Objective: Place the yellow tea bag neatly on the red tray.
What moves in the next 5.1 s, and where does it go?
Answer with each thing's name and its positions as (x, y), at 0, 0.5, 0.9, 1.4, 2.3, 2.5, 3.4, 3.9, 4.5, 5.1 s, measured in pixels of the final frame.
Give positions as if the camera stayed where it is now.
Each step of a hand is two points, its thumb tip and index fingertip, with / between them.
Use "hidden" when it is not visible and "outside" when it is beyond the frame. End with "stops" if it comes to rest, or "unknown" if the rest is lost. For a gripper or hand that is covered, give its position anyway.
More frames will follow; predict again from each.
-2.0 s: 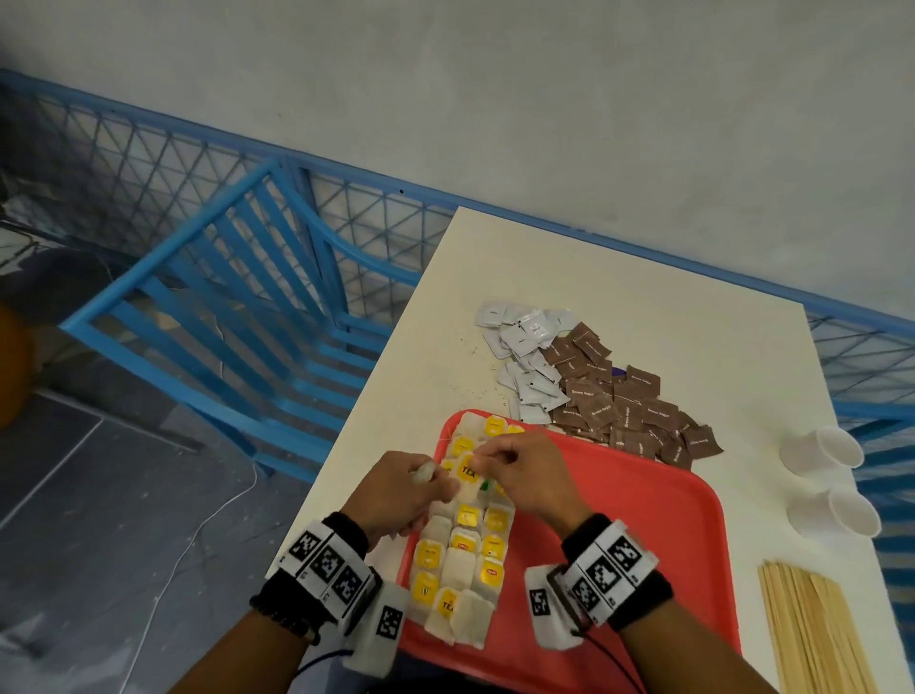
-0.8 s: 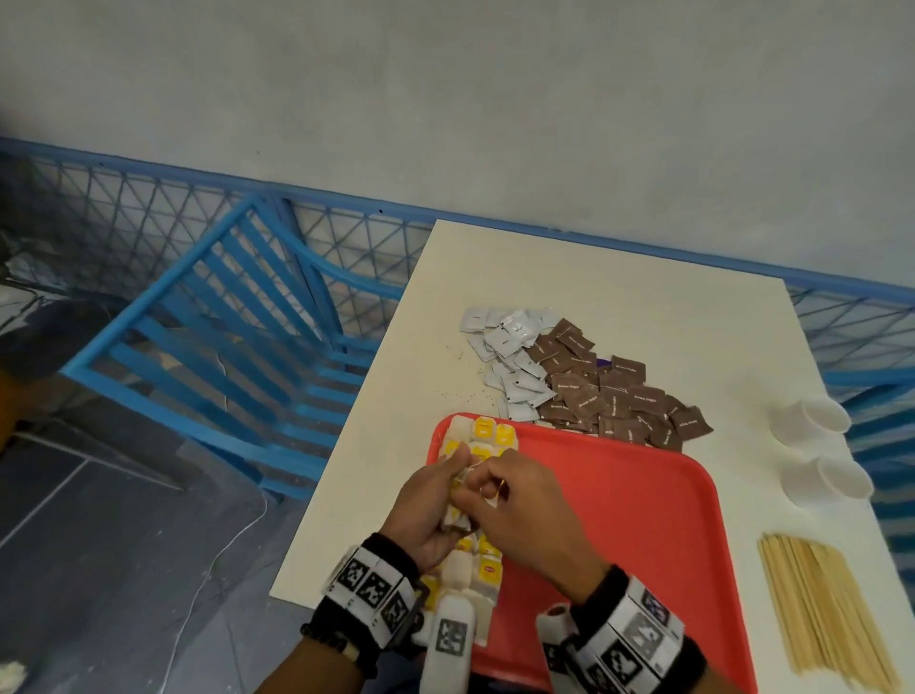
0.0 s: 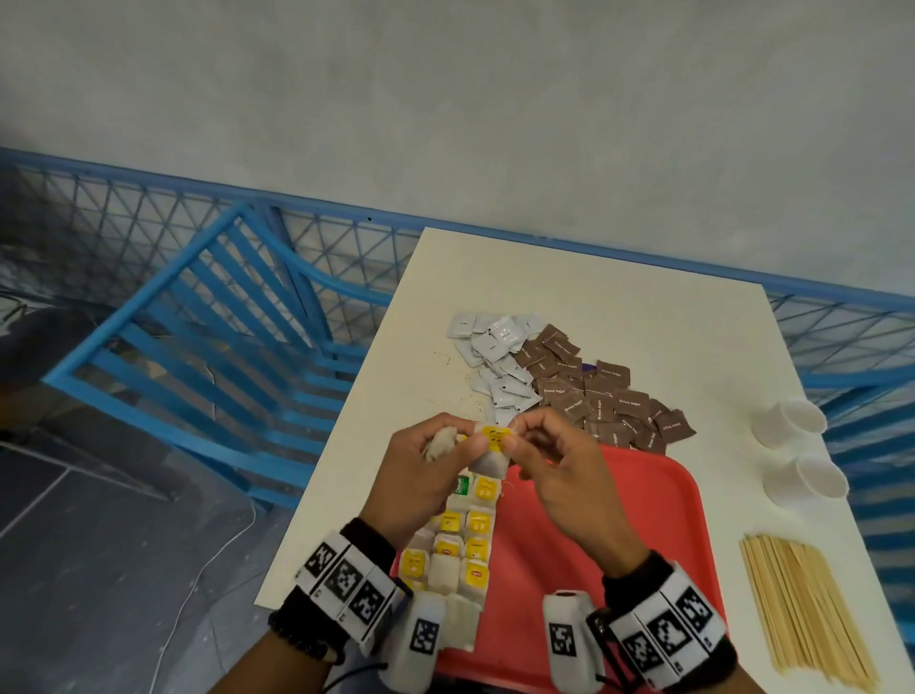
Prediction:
yellow-tagged tea bag: (493, 448) (494, 427) (469, 443) (450, 511) stops
yellow-tagged tea bag: hidden hidden hidden hidden hidden hidden (486, 409) (488, 500) (480, 522) hidden
handful of tea bags: (440, 444) (438, 448) (426, 442) (401, 523) (401, 501) (436, 498) (433, 409) (425, 480) (443, 529) (456, 485)
left hand: (479, 435)/(480, 438) (444, 393)/(472, 421) (462, 438)/(462, 455) (415, 521)/(420, 522) (391, 439)/(438, 470) (428, 430)/(465, 451) (474, 400)/(473, 409) (455, 480)/(455, 488) (458, 529)/(457, 527) (438, 425)/(487, 455)
right hand: (505, 441)/(510, 441) (501, 430)/(501, 437) (480, 442)/(479, 434) (466, 496)/(467, 506) (441, 484)/(441, 488) (433, 509)/(447, 494) (490, 453)/(491, 444) (489, 496)/(500, 507) (478, 529)/(503, 523) (475, 499)/(481, 484)

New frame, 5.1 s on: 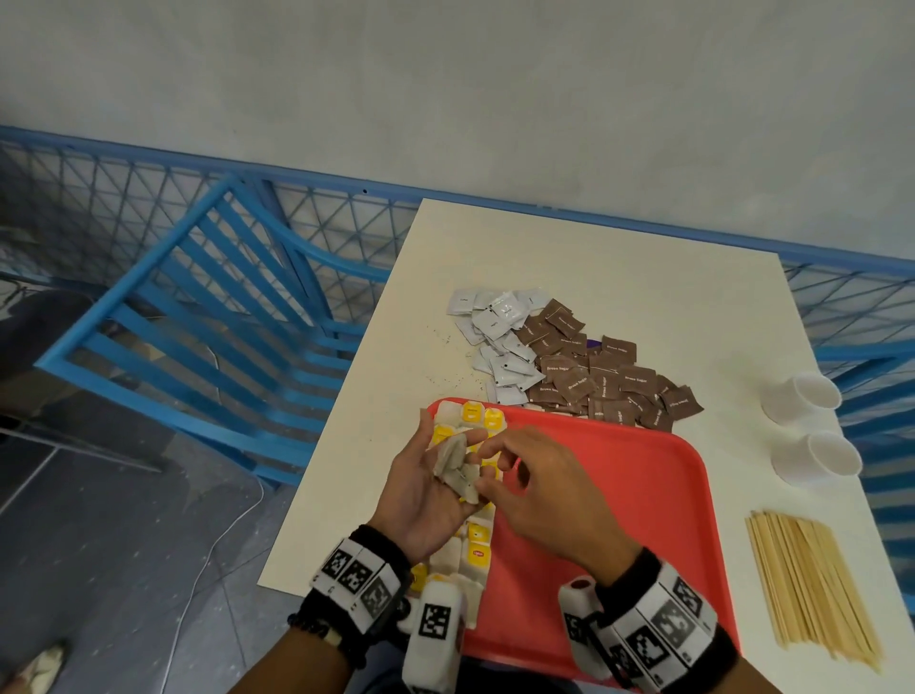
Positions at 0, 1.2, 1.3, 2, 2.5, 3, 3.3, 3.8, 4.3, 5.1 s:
yellow-tagged tea bag: hidden (528, 435) (520, 432) (451, 398) (410, 389) (441, 438) (437, 438) (426, 451) (414, 524) hidden
handful of tea bags: (456, 468) (465, 454) (466, 452) hidden hidden hidden hidden (378, 450) (362, 533) hidden
left hand: (436, 408)/(488, 436) (445, 401)/(462, 415) (523, 438)/(513, 434) (447, 381)/(450, 404) (413, 357)/(420, 391) (442, 409)/(438, 466) (435, 419)/(451, 454) (420, 436)/(429, 460) (388, 525)/(387, 536) (411, 441)/(445, 442)
right hand: (475, 483)/(481, 467) (537, 410)/(541, 430) (530, 410)/(531, 430) (464, 462)/(465, 433) (468, 477)/(453, 477) (456, 426)/(451, 419) (444, 423)/(453, 402) (428, 440)/(433, 443) (424, 519)/(435, 519) (429, 491)/(424, 469)

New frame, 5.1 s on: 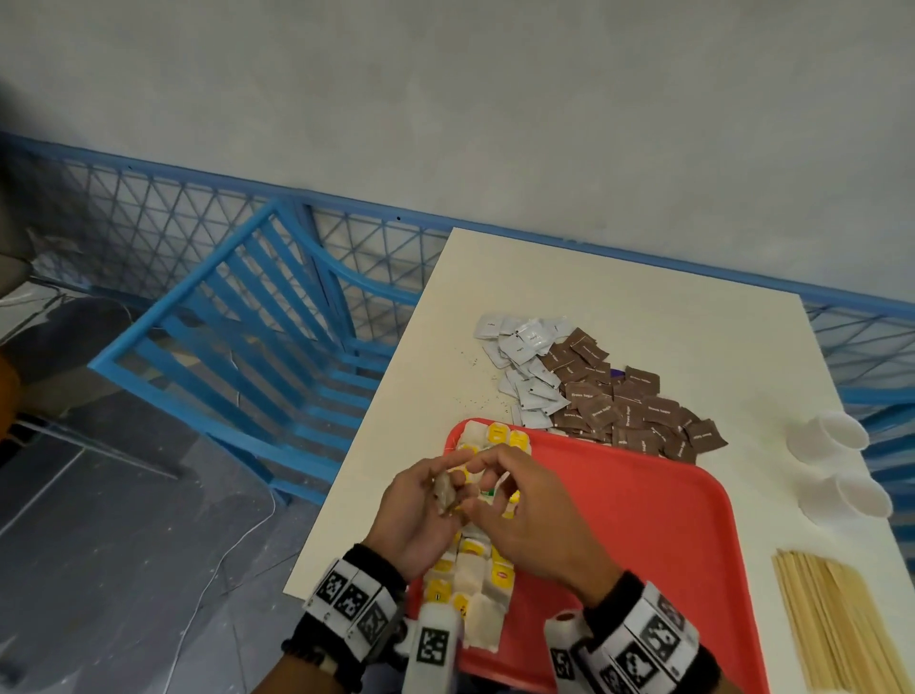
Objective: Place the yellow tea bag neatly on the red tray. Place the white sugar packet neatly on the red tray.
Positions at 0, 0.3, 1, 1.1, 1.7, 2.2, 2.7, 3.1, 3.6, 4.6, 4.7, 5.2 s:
plain-faced tea bag: (445, 492) (492, 495) (523, 454) (523, 444) (512, 453) (482, 477) (473, 538) (467, 544) (473, 539) stops
handful of white sugar packets: hidden hidden hidden hidden hidden hidden hidden hidden hidden (522, 389) (523, 383) (523, 358)
left hand: (449, 455)/(479, 459) (483, 440)/(536, 462) (522, 443)/(531, 448) (515, 437)/(525, 436) (500, 447)/(487, 445) (481, 481)/(469, 484) (446, 544)/(452, 535) (445, 559)/(442, 578) (457, 457)/(445, 469) (517, 378)/(501, 384) (514, 370)/(501, 375) (529, 318)/(545, 339)
right hand: (467, 504)/(464, 481) (504, 480)/(497, 469) (538, 445)/(530, 429) (513, 457)/(512, 455) (514, 429)/(518, 424) (486, 491)/(503, 494) (484, 546)/(496, 547) (466, 554)/(472, 559) (575, 456)/(572, 466) (562, 376)/(553, 380) (575, 365)/(568, 359) (526, 352)/(534, 350)

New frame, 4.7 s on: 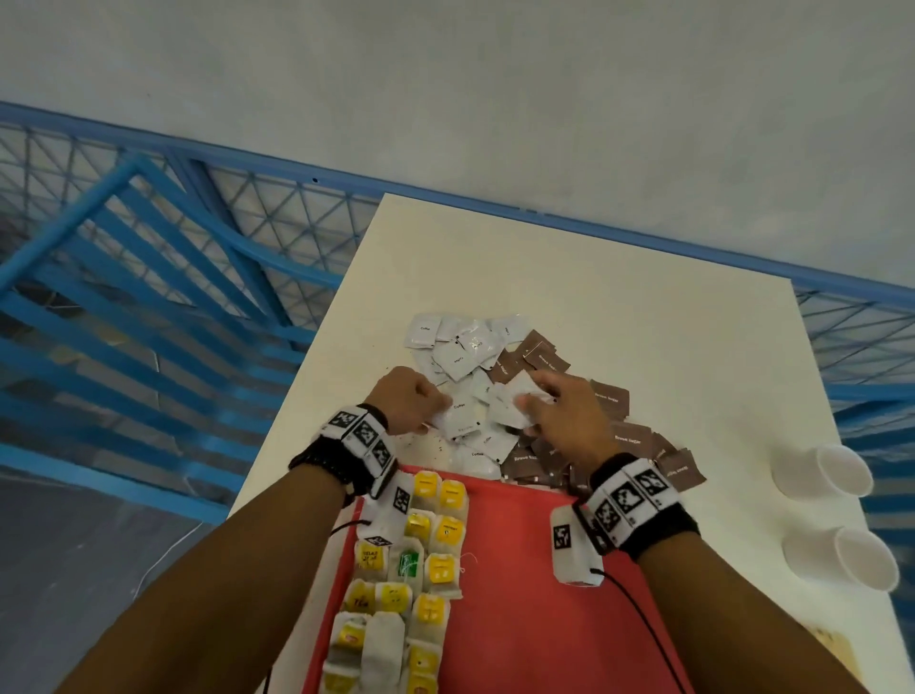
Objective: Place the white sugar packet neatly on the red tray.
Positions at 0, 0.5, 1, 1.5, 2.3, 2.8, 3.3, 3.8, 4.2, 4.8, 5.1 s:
handful of white sugar packets: (457, 416) (453, 393) (404, 467) (399, 456) (390, 440) (437, 406) (471, 535) (464, 649) (447, 669) (448, 681) (382, 673)
white sugar packet: hidden hidden hidden hidden hidden hidden hidden hidden (490, 620) (490, 560) (492, 521)
left hand: (448, 397)/(428, 409) (458, 342)/(483, 364) (410, 431)/(430, 434) (412, 410)/(423, 402) (399, 410)/(395, 386) (430, 384)/(444, 384) (498, 469)/(492, 490) (493, 580)/(483, 606) (484, 622)/(475, 621) (488, 629)/(478, 654) (415, 613)/(404, 644)
right hand: (522, 396)/(515, 386) (455, 387)/(469, 377) (483, 469)/(460, 441) (491, 426)/(456, 407) (438, 441)/(434, 406) (445, 409)/(456, 381) (477, 528)/(508, 530) (489, 604)/(497, 618) (493, 616)/(511, 643) (495, 563)/(503, 596) (495, 521)/(508, 543)

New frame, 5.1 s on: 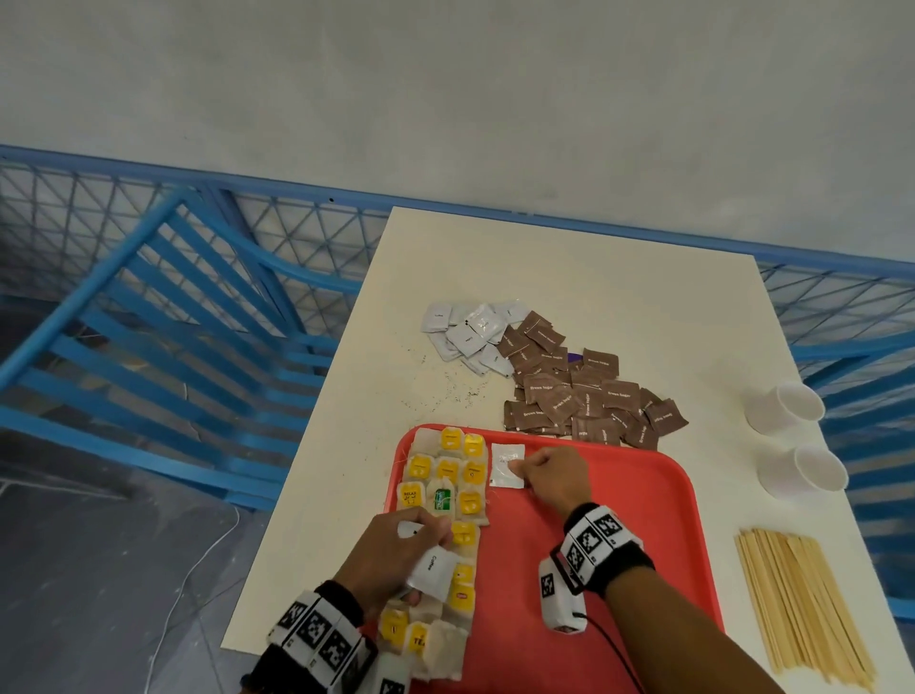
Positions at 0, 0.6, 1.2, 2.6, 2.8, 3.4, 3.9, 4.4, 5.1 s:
handful of white sugar packets: (430, 567) (454, 520) (472, 555) (458, 544) (458, 543) hidden hidden hidden (499, 522)
white sugar packet: hidden hidden (520, 525) (526, 467) (523, 468) (540, 469) stops
left hand: (453, 519)/(445, 548) (461, 469)/(465, 498) (507, 521)/(493, 540) (489, 511)/(481, 530) (491, 513)/(480, 533) (491, 465)/(510, 458) (488, 476)/(495, 471) (504, 472)/(513, 457) (528, 475)/(525, 491)
right hand: (510, 465)/(522, 479) (474, 491)/(499, 523) (535, 482)/(528, 491) (507, 477)/(538, 456) (508, 478)/(526, 470) (542, 469)/(561, 473) (534, 465)/(553, 468) (540, 456)/(560, 459) (533, 468)/(535, 485)

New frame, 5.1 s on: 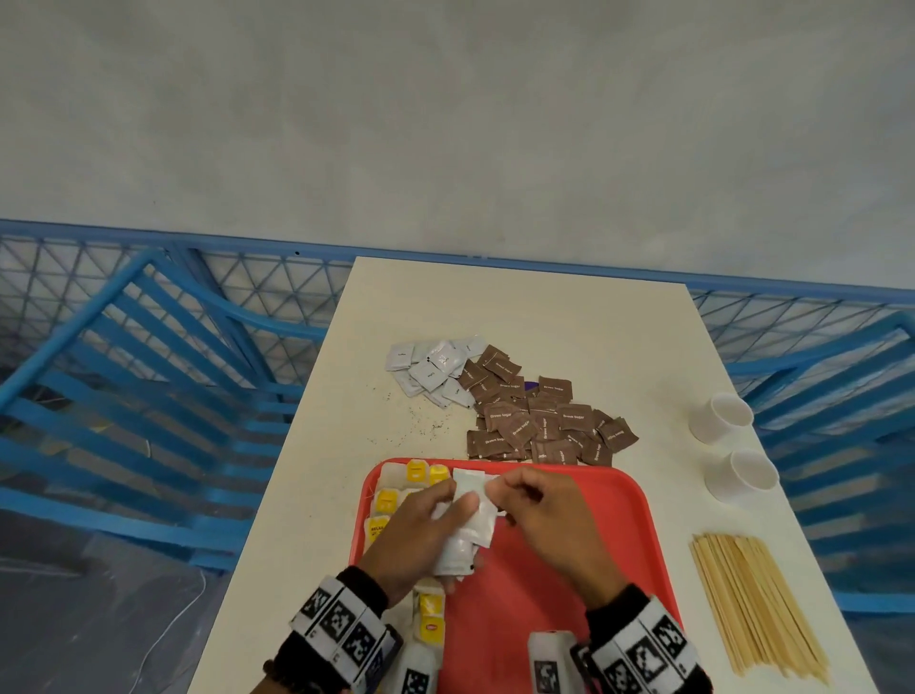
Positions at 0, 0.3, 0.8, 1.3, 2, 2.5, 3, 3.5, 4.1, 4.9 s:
handful of white sugar packets: (457, 541) (443, 606) (410, 598) (403, 598) (459, 567) (455, 620) (453, 605) (457, 548) (428, 528) (397, 577)
white sugar packet: (478, 515) (481, 585) (480, 536) (470, 536) stops
white sugar packet: hidden hidden hidden hidden (493, 532) (494, 561) (501, 538) hidden hidden (503, 537)
white sugar packet: hidden hidden hidden hidden hidden hidden hidden hidden (477, 546) (473, 582)
left hand: (481, 492)/(482, 510) (481, 573)/(455, 589) (441, 563)/(429, 583) (434, 562)/(422, 586) (486, 529)/(482, 536) (484, 585)/(472, 600) (467, 573)/(467, 529) (453, 503)/(475, 495) (465, 521)/(455, 538) (426, 561)/(418, 579)
right hand: (488, 487)/(489, 503) (462, 540)/(461, 551) (486, 537)/(496, 555) (476, 529)/(497, 541) (496, 519)/(511, 551) (504, 557)/(500, 567) (513, 533)/(524, 546) (455, 545)/(474, 560) (500, 539)/(503, 545) (480, 582)/(498, 603)

